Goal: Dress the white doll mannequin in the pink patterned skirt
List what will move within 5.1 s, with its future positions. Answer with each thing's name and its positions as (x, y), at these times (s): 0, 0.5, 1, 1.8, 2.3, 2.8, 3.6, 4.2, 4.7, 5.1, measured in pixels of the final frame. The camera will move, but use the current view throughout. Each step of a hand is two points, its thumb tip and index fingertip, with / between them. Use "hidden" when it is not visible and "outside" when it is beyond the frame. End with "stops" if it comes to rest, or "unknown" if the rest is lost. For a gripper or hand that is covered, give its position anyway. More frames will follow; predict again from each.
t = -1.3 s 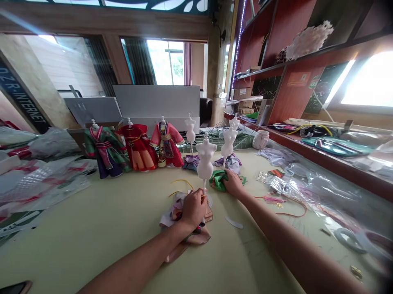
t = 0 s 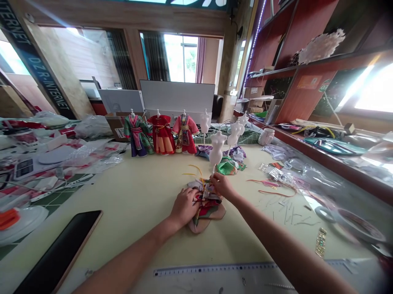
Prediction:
white doll mannequin: (217, 150) (217, 156) (214, 154) (200, 149) stops
pink patterned skirt: (205, 211) (207, 235) stops
yellow cord: (195, 172) (194, 181) (197, 186) (190, 187) (228, 176) (227, 178) (240, 179) stops
peach embroidered collar piece: hidden hidden hidden hidden (206, 215) (206, 215) (206, 215) (214, 209) stops
embroidered strip with pink tip: hidden hidden hidden hidden hidden (196, 199) (189, 196) (178, 193) (164, 203) (166, 199)
left hand: (199, 200)/(201, 192) (200, 207)/(200, 201) (197, 204)/(200, 206) (192, 193)/(194, 199) (199, 201)/(197, 201) (194, 201)/(193, 206) (182, 194)/(184, 194) (178, 187)/(176, 186) (164, 195)/(164, 188) (178, 196)/(178, 196)
right hand: (208, 176)/(210, 179) (213, 188)/(211, 191) (209, 184)/(207, 187) (206, 185)/(199, 179) (232, 164)/(230, 167) (232, 182)/(228, 174) (211, 207)/(205, 201) (215, 195)/(214, 198) stops

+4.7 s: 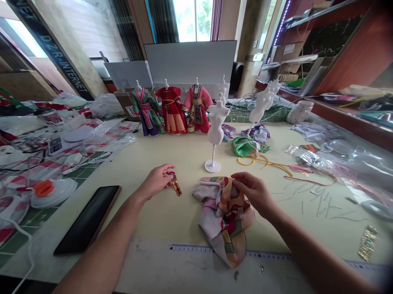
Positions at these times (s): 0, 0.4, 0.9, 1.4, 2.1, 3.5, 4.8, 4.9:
peach embroidered collar piece: (231, 194) (231, 195) (231, 191) (218, 181) (224, 189) (236, 173) (232, 171) (232, 171)
embroidered strip with pink tip: hidden hidden hidden hidden hidden hidden (221, 202) (209, 198)
left hand: (176, 176)/(177, 168) (191, 178)/(191, 178) (225, 189)/(224, 195) (210, 170)/(207, 169) (224, 176)/(228, 167) (228, 156)/(228, 153) (213, 200)/(219, 190) (202, 198)/(205, 199)
right hand: (233, 180)/(231, 179) (233, 180)/(231, 179) (236, 179)/(233, 177) (239, 180)/(236, 171) (240, 190)/(231, 173) (249, 161)/(250, 157) (218, 191)/(216, 198) (208, 192)/(206, 196)

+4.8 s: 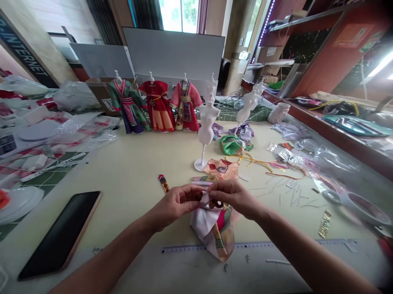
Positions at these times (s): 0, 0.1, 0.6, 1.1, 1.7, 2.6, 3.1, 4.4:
embroidered strip with pink tip: (164, 184) (164, 184) (164, 184) (164, 184) (164, 184) (164, 184) (164, 184) (148, 196)
embroidered strip with pink tip: (212, 203) (200, 200) (171, 203) (168, 205) (152, 210) (147, 199) (147, 190) (161, 180)
left hand: (204, 202)/(209, 192) (194, 200)/(196, 201) (157, 204)/(158, 207) (149, 205)/(148, 211) (146, 203)/(147, 213) (146, 197)/(145, 205) (147, 187)/(151, 189) (149, 187)/(153, 189)
right hand: (209, 193)/(207, 200) (200, 194)/(197, 198) (185, 185)/(183, 186) (192, 180)/(190, 177) (160, 226)/(156, 211) (182, 211)/(185, 214) stops

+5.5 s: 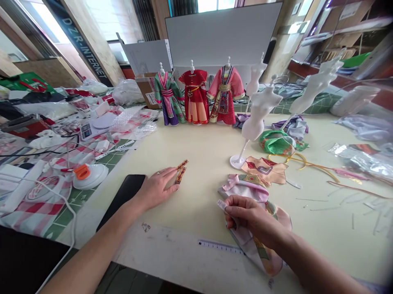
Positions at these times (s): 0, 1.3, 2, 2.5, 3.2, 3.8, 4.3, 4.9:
embroidered strip with pink tip: hidden hidden hidden (231, 218) (192, 183) (197, 178) (200, 181) (200, 181)
left hand: (178, 183)/(180, 171) (181, 186)/(183, 175) (205, 193)/(204, 198) (214, 207)/(216, 202) (196, 173)/(196, 172) (193, 178)/(194, 169) (226, 182)/(226, 187) (231, 186)/(232, 189)
right hand: (225, 209)/(228, 212) (225, 209)/(227, 211) (232, 209)/(228, 200) (227, 205)/(225, 215) (225, 207)/(222, 208) (239, 192)/(236, 193) (241, 189)/(237, 192) (236, 195)/(235, 204)

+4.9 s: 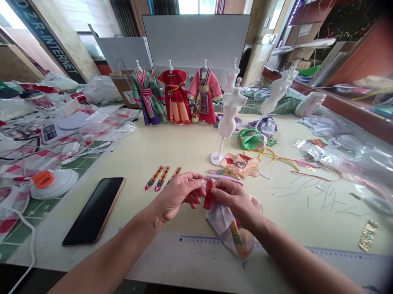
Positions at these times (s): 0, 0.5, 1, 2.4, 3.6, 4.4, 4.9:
red ribbon band: (208, 194) (206, 203) (203, 206) (204, 209) (205, 213) (193, 202) (184, 170)
left hand: (207, 180)/(209, 184) (206, 195)/(208, 193) (201, 193)/(201, 194) (203, 206)/(204, 208) (206, 214)/(199, 215) (198, 192)/(198, 197) (188, 163)/(187, 165)
right hand: (211, 188)/(211, 197) (207, 199)/(208, 203) (206, 202)/(204, 206) (208, 205)/(210, 210) (215, 209)/(215, 212) (206, 197)/(198, 190) (198, 208)/(195, 205)

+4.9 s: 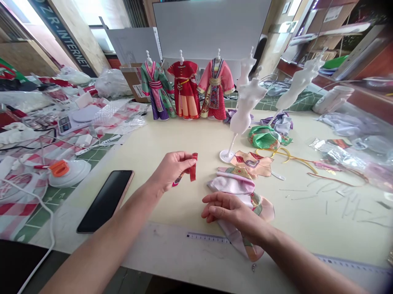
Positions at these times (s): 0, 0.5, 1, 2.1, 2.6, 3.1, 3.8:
pink patterned skirt: (243, 210) (243, 210) (243, 210) (248, 209) (276, 203) (259, 219) (258, 252)
red ribbon band: (193, 167) (176, 155) (177, 155) hidden (179, 155) stops
left hand: (198, 160)/(197, 161) (172, 147)/(170, 142) (170, 149)/(174, 147) (218, 155)/(219, 157) (171, 160)/(175, 159) unknown
right hand: (208, 207)/(204, 203) (207, 207)/(204, 205) (207, 209)/(203, 207) (265, 193)/(265, 198) (348, 166)/(344, 166) (356, 184)/(351, 180) outside/(305, 272)

